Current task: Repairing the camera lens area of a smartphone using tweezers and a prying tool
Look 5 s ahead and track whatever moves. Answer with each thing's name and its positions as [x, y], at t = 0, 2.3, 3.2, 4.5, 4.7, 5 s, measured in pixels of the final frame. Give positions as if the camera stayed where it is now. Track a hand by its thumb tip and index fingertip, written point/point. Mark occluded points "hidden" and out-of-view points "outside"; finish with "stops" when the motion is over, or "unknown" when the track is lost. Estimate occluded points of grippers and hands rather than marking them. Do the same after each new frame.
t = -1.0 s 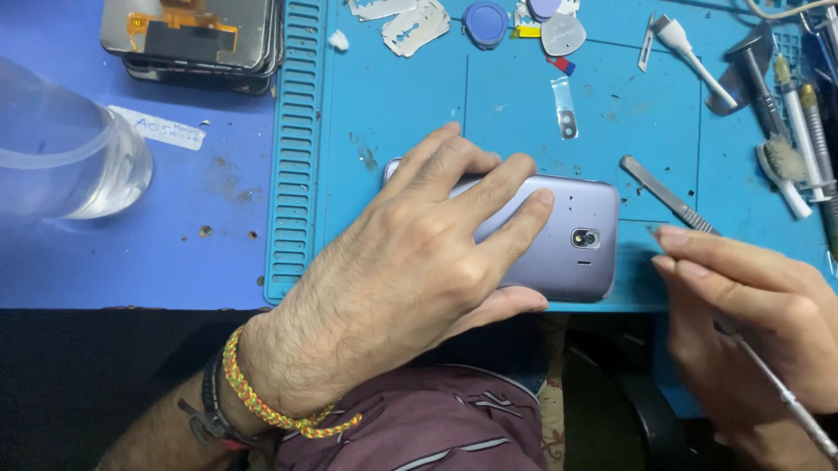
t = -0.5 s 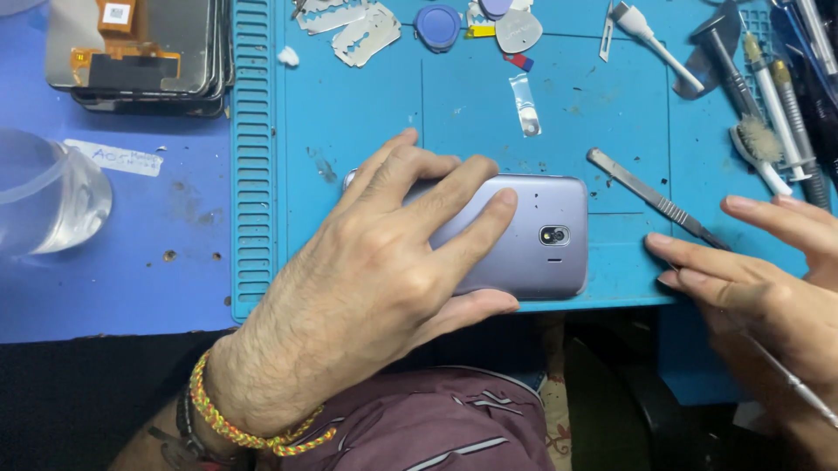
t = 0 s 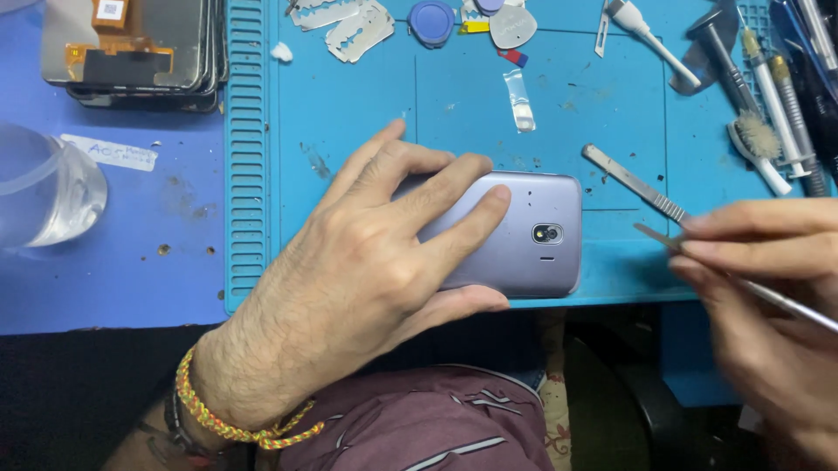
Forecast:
lavender smartphone: [461, 233] [449, 272] [286, 201] [505, 314] stops
metal prying tool with thin round handle: [746, 284] [744, 260] [764, 266] [670, 300] [652, 323] [672, 302]
left hand: [507, 304]/[498, 194] [469, 421]/[475, 271] [216, 249]/[136, 223] [496, 345]/[535, 320] [489, 350]/[532, 313] [490, 344]/[528, 317]
right hand: [683, 249]/[695, 261] [773, 369]/[809, 259] [684, 228]/[674, 235] [607, 250]/[613, 291] [598, 263]/[589, 283] [617, 255]/[590, 264]

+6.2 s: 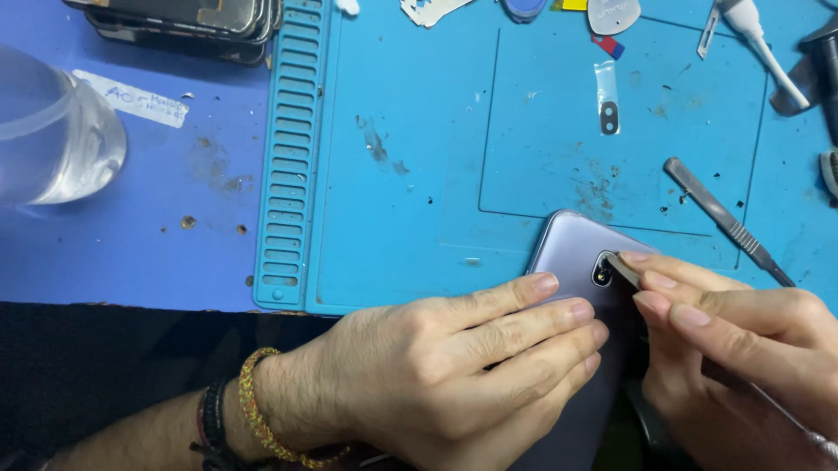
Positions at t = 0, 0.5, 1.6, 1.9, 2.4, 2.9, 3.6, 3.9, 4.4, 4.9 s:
lavender smartphone: [564, 349] [561, 348] [559, 350] [561, 350] [564, 355] [566, 359] [569, 372] [586, 391] [464, 282] [540, 282]
metal prying tool with thin round handle: [724, 360] [695, 379] [744, 297] [752, 278] [753, 278] [752, 277] [764, 263] [815, 262] [814, 269] [805, 327]
left hand: [560, 380]/[602, 347] [561, 374]/[599, 342] [566, 373]/[595, 345] [561, 377]/[598, 351] [557, 388]/[595, 360] [567, 381]/[594, 363] [571, 383]/[596, 368] outside/[598, 421] [461, 344]/[513, 311] [562, 361]/[618, 271]
right hand: [677, 317]/[628, 299] [601, 327]/[646, 308] [677, 249]/[687, 295] [676, 236]/[698, 280] [675, 236]/[671, 261] [664, 250]/[712, 274] [675, 247]/[729, 260] [749, 241]/[789, 245] [729, 249]/[790, 255] [713, 287]/[746, 304]

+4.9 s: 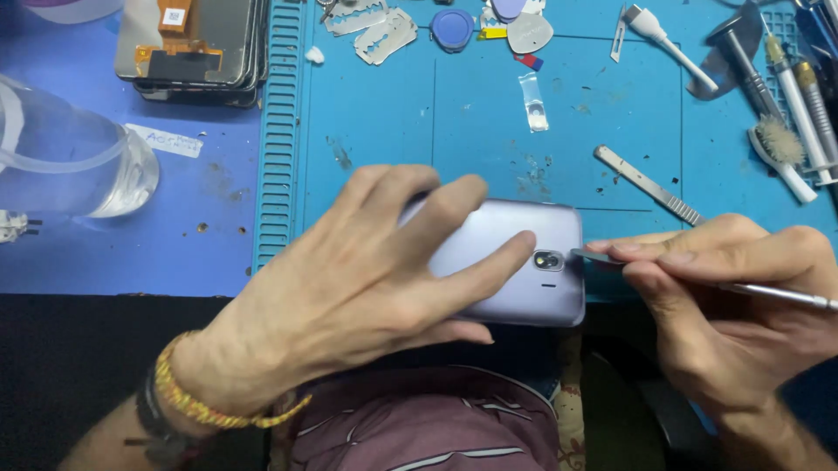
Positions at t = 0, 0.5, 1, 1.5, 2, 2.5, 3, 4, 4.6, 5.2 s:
lavender smartphone: [469, 259] [476, 236] [467, 234] [468, 238] [466, 237] [466, 242] stops
metal prying tool with thin round handle: [710, 283] [698, 331] [706, 325] [705, 303] [701, 321] [657, 353] [694, 310] [726, 273] [745, 278] [736, 277]
left hand: [500, 329]/[522, 240] [502, 314]/[511, 214] [482, 309]/[501, 217] [483, 310]/[503, 221] [477, 307]/[502, 223] [476, 311]/[501, 228] [475, 310]/[500, 226] [478, 312]/[500, 224] [479, 315]/[497, 222] [482, 312]/[494, 226]
right hand: [632, 256]/[660, 268] [624, 326]/[635, 287] [643, 298]/[607, 275] [634, 246]/[646, 292] [630, 274]/[605, 270] [601, 324]/[606, 297] [622, 257]/[612, 287] [667, 235]/[667, 255] [637, 242]/[681, 217] [673, 250]/[683, 258]

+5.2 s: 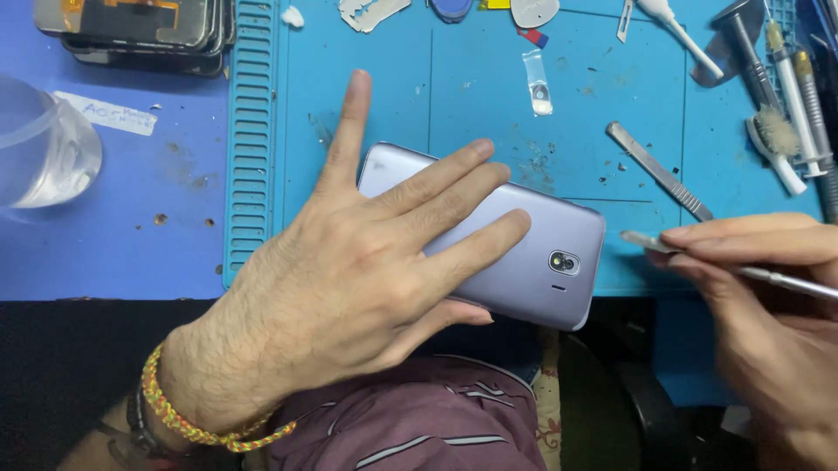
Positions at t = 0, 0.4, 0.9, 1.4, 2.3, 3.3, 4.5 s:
metal prying tool with thin round handle: [744, 270] [701, 281] [690, 285] [694, 253] [691, 250] [689, 288] [690, 297]
right hand: [679, 241]/[690, 250] [633, 256]/[668, 264] [625, 250]/[612, 263] [643, 238]/[689, 245] [627, 240]/[660, 253] [597, 256]/[655, 279] [607, 253]/[636, 308]

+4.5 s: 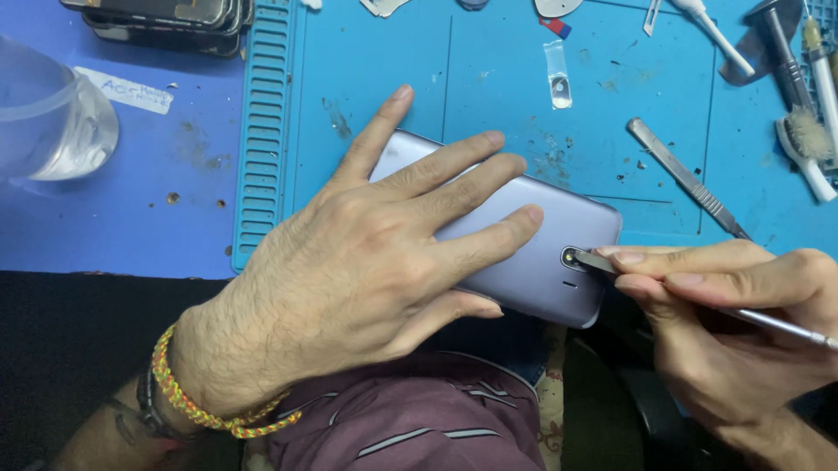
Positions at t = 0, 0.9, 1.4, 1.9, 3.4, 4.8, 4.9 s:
metal prying tool with thin round handle: [710, 304] [715, 285] [714, 346] [723, 275] [725, 297] [720, 300] [718, 304]
right hand: [624, 255]/[652, 312] [637, 256]/[659, 287] [616, 321]/[650, 309] [638, 255]/[698, 267] [633, 275]/[700, 283] [629, 258]/[669, 306] [622, 276]/[689, 291]

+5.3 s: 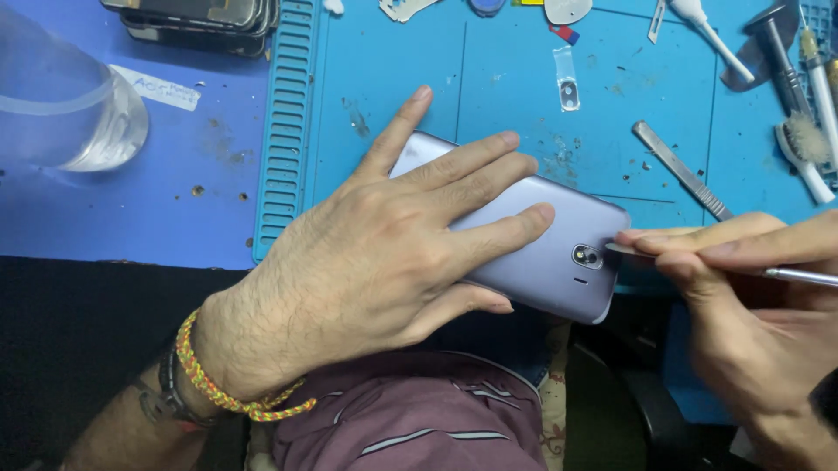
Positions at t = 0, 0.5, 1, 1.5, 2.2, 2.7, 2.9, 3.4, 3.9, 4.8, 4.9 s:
metal prying tool with thin round handle: [733, 267] [719, 277] [710, 291] [718, 281] [711, 278] [711, 300] [716, 294] [714, 297] [711, 325] [709, 303] [699, 313]
right hand: [667, 231]/[655, 264] [648, 239]/[642, 259] [641, 239]/[635, 273] [656, 239]/[646, 274] [642, 239]/[642, 281] [632, 248]/[634, 276] [644, 254]/[643, 274] [642, 255]/[641, 278] [673, 303]/[614, 288] [682, 304]/[643, 274] [633, 263]/[604, 266]

